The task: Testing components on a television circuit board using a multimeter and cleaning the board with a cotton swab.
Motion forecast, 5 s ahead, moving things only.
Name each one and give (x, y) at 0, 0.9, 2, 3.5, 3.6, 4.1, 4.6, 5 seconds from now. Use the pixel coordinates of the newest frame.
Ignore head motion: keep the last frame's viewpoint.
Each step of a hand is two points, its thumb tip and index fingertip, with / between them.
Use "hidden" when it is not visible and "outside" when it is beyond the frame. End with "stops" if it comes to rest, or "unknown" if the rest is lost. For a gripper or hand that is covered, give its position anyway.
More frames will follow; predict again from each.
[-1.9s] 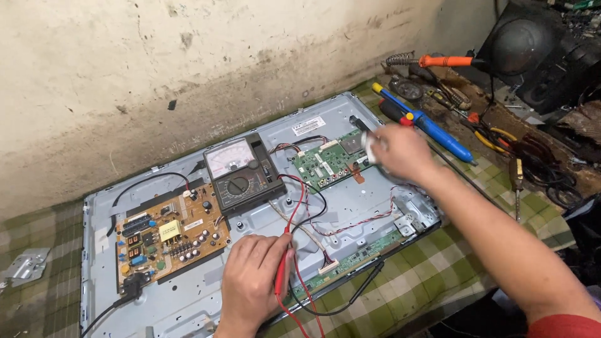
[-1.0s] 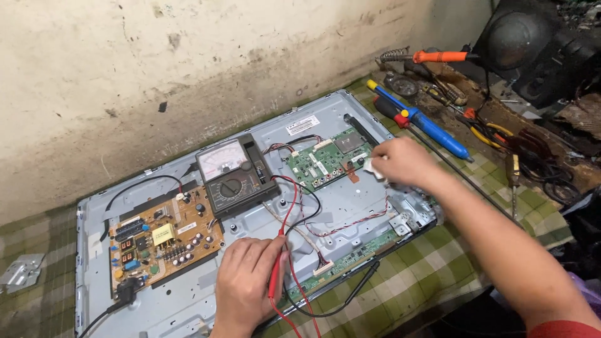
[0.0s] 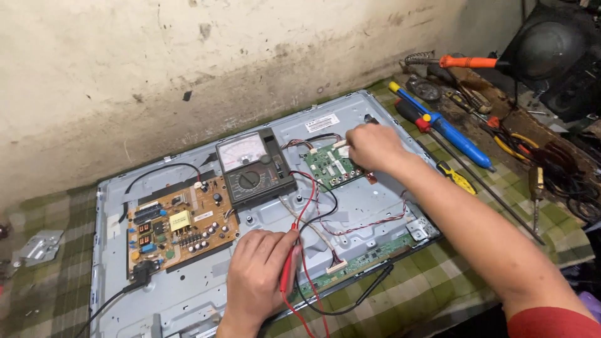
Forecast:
white cotton wad: (344, 148) (352, 133) (341, 155) (343, 147) (344, 151) (337, 153) (333, 153) (330, 154)
right hand: (358, 143)/(354, 151) (357, 127)/(356, 129) (342, 158)/(343, 157) (348, 144)/(341, 142) (348, 149)/(344, 149) (346, 161)/(340, 161) (335, 156)/(323, 152) (341, 153)/(313, 139)

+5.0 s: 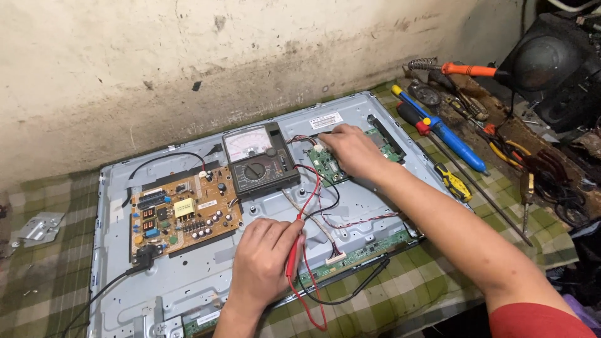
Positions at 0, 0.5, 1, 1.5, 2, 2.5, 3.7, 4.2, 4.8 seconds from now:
right hand: (345, 151)/(319, 136) (334, 145)/(332, 140) (340, 136)/(340, 126) (336, 150)/(331, 149) (335, 159)/(327, 146) (338, 153)/(325, 145) (335, 150)/(334, 149) (334, 154)/(333, 151) (332, 145)/(329, 140)

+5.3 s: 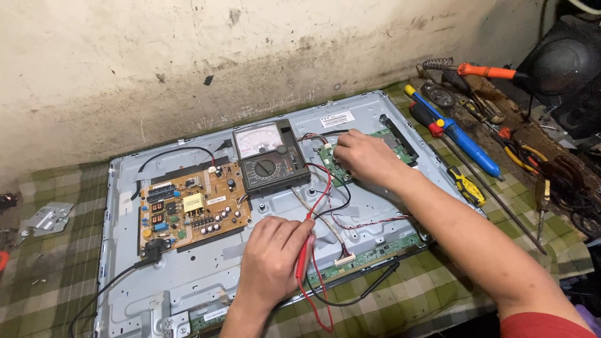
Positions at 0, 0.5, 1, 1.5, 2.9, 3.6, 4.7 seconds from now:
white cotton wad: hidden (346, 145) (350, 160) (345, 145) (341, 142) (343, 142) (368, 132)
right hand: (350, 165)/(343, 158) (348, 143)/(348, 141) (356, 163)/(350, 162) (350, 144)/(345, 143) (361, 149)/(340, 139) (353, 143)/(333, 131) (385, 137)/(361, 121)

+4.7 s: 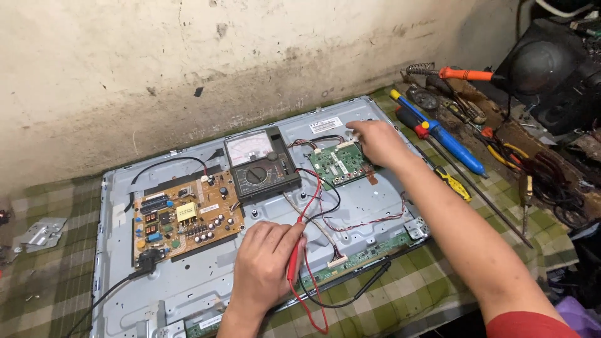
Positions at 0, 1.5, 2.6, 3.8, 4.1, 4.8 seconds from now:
white cotton wad: (355, 136) (357, 127) (382, 104) (364, 130) (364, 129) (388, 162)
right hand: (371, 140)/(347, 125) (364, 131)/(350, 105) (391, 106)/(392, 82) (376, 130)/(367, 131) (375, 131)/(365, 125) (391, 154)/(390, 159)

